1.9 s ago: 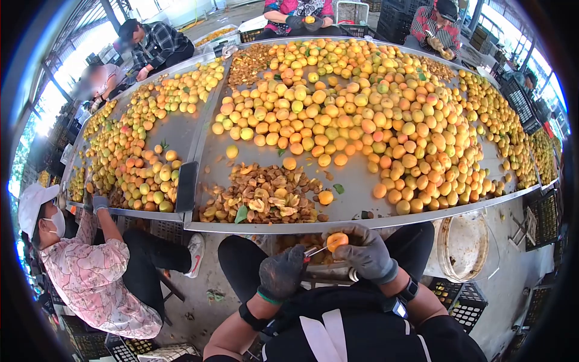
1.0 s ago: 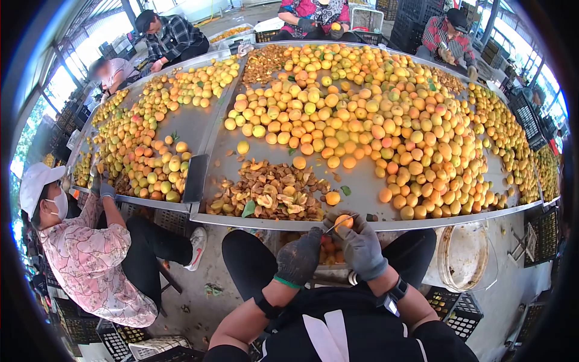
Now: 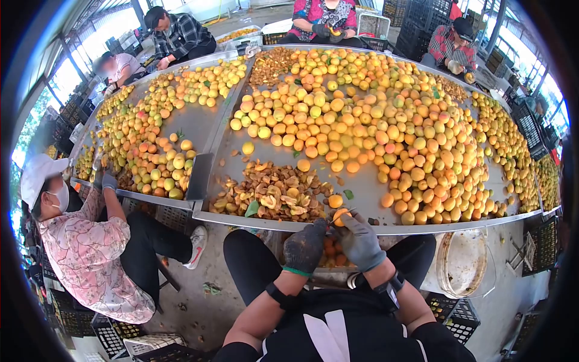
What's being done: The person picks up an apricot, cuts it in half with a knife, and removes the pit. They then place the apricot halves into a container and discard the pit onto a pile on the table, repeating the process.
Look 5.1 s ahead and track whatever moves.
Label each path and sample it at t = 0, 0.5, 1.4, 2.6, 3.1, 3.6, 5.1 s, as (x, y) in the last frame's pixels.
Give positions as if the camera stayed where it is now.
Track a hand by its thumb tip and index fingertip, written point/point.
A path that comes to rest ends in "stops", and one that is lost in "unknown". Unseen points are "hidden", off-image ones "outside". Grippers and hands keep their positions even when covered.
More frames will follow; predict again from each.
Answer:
curved knife with red handle: (329, 225) (329, 218) (320, 227) (325, 250) (319, 249) (310, 240) (268, 231)
orange apricot: (341, 217) (343, 217) (338, 218) (338, 241) (344, 255) (336, 258) (316, 179)
left hand: (320, 233)/(322, 224) (319, 230)/(318, 218) (315, 237)/(310, 226) (312, 254)/(314, 250) (307, 256)/(309, 253) (325, 253)/(322, 249) (292, 243)/(292, 243)
right hand: (345, 218)/(340, 209) (342, 224)/(338, 207) (342, 224)/(333, 210) (345, 247)/(332, 242) (343, 258)/(337, 248) (336, 259)/(327, 250) (317, 187)/(315, 181)

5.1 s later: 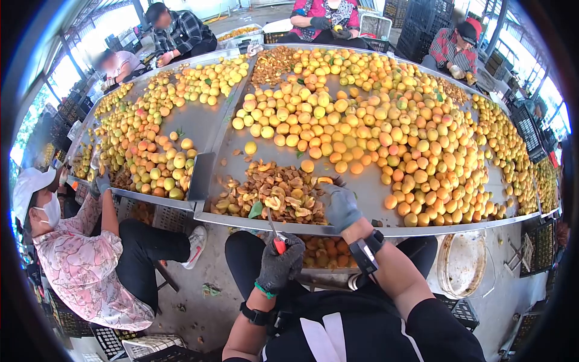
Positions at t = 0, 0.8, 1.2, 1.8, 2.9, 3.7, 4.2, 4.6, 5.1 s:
curved knife with red handle: (275, 233) (282, 229) (303, 232) (329, 244) (327, 251) (326, 242) (330, 237) (332, 236) (334, 235)
orange apricot: hidden (340, 202) (346, 217) (353, 230) (353, 238) (348, 231) stops
left hand: (299, 246)/(299, 246) (305, 241)/(305, 240) (313, 246)/(309, 242) (330, 256)/(320, 240) (325, 258)/(319, 240) (315, 250)/(316, 239) (316, 247)/(319, 237) (319, 245)/(322, 236) (324, 244)/(327, 233)
right hand: (322, 189)/(320, 182) (344, 215)/(343, 203) (349, 217)/(341, 207) (351, 239)/(350, 220) (348, 248)/(352, 228) (341, 238)/(347, 224) (349, 226)/(341, 221) stops

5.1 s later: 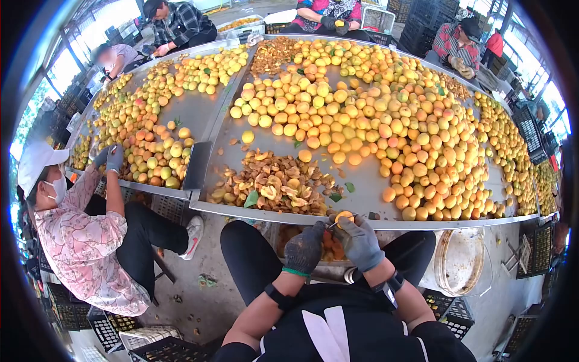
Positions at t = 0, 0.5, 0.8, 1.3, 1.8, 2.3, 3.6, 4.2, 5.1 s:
curved knife with red handle: (330, 226) (331, 223) (325, 224) (326, 223) (322, 227) (317, 216) (308, 209) (322, 220) (321, 244)
orange apricot: (344, 218) (344, 216) (340, 218) (342, 216) (349, 213) (332, 230) (341, 217) (342, 225) (343, 232)
left hand: (319, 235)/(323, 224) (317, 237)/(319, 223) (309, 237)/(312, 225) (313, 233)/(318, 221) (324, 241)/(324, 229) (337, 239)/(331, 216) (328, 216)/(326, 203) (340, 232)/(337, 221) (314, 252)/(312, 241)
right hand: (345, 217)/(338, 213) (343, 218)/(337, 211) (346, 216)/(335, 213) (348, 215)/(334, 212) (349, 219)/(345, 203) (332, 239)/(330, 222) (329, 219)/(333, 205) (344, 217)/(339, 214) (348, 239)/(340, 221)

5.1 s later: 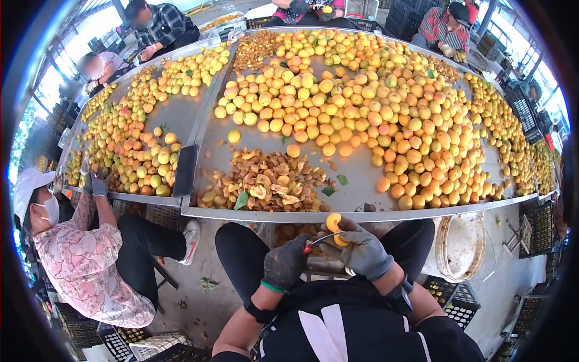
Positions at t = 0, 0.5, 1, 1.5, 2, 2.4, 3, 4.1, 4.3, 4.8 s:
curved knife with red handle: (316, 242) (319, 247) (308, 242) (284, 240) (276, 242) (278, 242) (269, 248) (289, 236) (305, 230) (325, 221)
orange apricot: (337, 229) (339, 241) hidden hidden hidden hidden hidden hidden hidden hidden
orange apricot: (383, 184) (383, 184) (383, 184) (383, 184) (383, 184) (383, 184) hidden hidden hidden (371, 209)
left hand: (309, 251)/(306, 240) (304, 253)/(305, 247) (302, 250)/(297, 248) (302, 259)/(300, 252) (294, 256)/(297, 250) (298, 254)/(300, 247) (287, 255)/(291, 250) (292, 218)/(292, 211) (303, 221)/(303, 214) (336, 239)/(331, 229)
right hand: (343, 235)/(333, 218) (343, 248)/(331, 235) (345, 248)/(341, 242) (339, 229)/(338, 225) (338, 235)/(336, 225) (333, 260)/(328, 254) (377, 192)/(383, 183) (373, 197)/(375, 191) (331, 237)/(323, 230) (394, 202)/(370, 195)

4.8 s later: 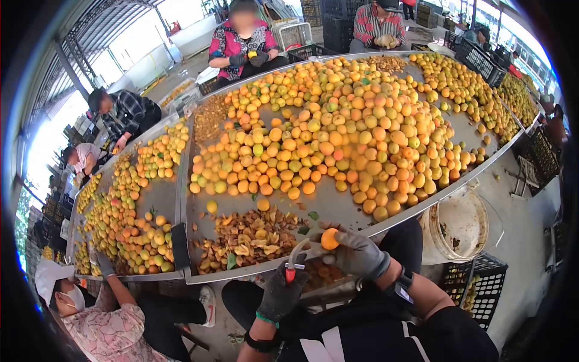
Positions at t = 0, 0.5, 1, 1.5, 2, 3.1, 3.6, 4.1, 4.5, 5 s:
curved knife with red handle: (292, 262) (298, 265) (312, 271) (311, 282) (310, 285) (304, 271) (306, 268) (305, 260) stops
orange apricot: (330, 239) (336, 245) (336, 258) (330, 268) (326, 272) (312, 267) (318, 257) (312, 254) (318, 255) (313, 255)
left hand: (306, 274)/(301, 266) (314, 278)/(306, 257) (322, 284)/(311, 268) (320, 290)/(309, 278) (312, 289)/(304, 283) (302, 281)/(299, 273) (307, 277)/(302, 266) (304, 272)/(298, 260) (306, 271)/(303, 261) (305, 269)/(302, 251)
right hand: (342, 229)/(321, 228) (350, 237)/(329, 237) (338, 261)/(327, 249) (330, 277)/(319, 263) (325, 283)/(313, 265) (302, 278)/(298, 269) (312, 264)/(311, 256) (306, 256)/(302, 252) (311, 254)/(306, 252) (310, 251)/(301, 253)

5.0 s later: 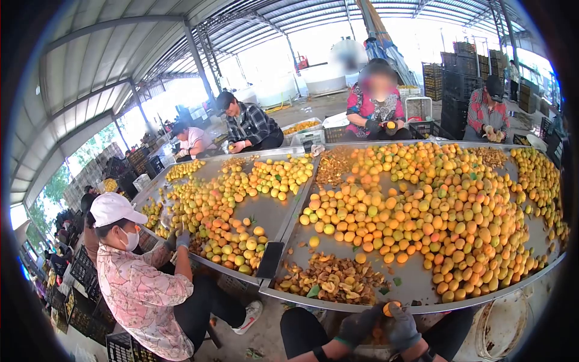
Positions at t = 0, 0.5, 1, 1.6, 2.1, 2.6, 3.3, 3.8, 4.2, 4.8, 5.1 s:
curved knife with red handle: (382, 310) (377, 324) (367, 320) (358, 313) (343, 306) (349, 312) (348, 309) (349, 302) (343, 297) (321, 295) (311, 303)
orange apricot: (391, 309) (385, 312) (395, 305) (371, 338) (373, 325) (371, 330) (367, 326) (368, 321) (365, 311) (366, 291) (362, 292)
left hand: (375, 319)/(382, 303) (375, 333)/(378, 320) (376, 331)/(378, 321) (366, 321)/(363, 315) (363, 313)/(360, 313) (364, 320)/(363, 314) (363, 314)/(362, 310) (366, 310)/(364, 307) (360, 303)/(359, 300) (339, 294)/(336, 296) (330, 304)/(328, 308)
right hand: (394, 303)/(386, 303) (389, 317)/(391, 303) (398, 311)/(395, 299) (372, 337)/(368, 328) (373, 330)/(372, 317) (369, 334)/(365, 323) (368, 322)/(365, 315) (369, 322)/(363, 316) (369, 307)/(368, 305) (366, 292)/(366, 282) (363, 296)/(359, 283)

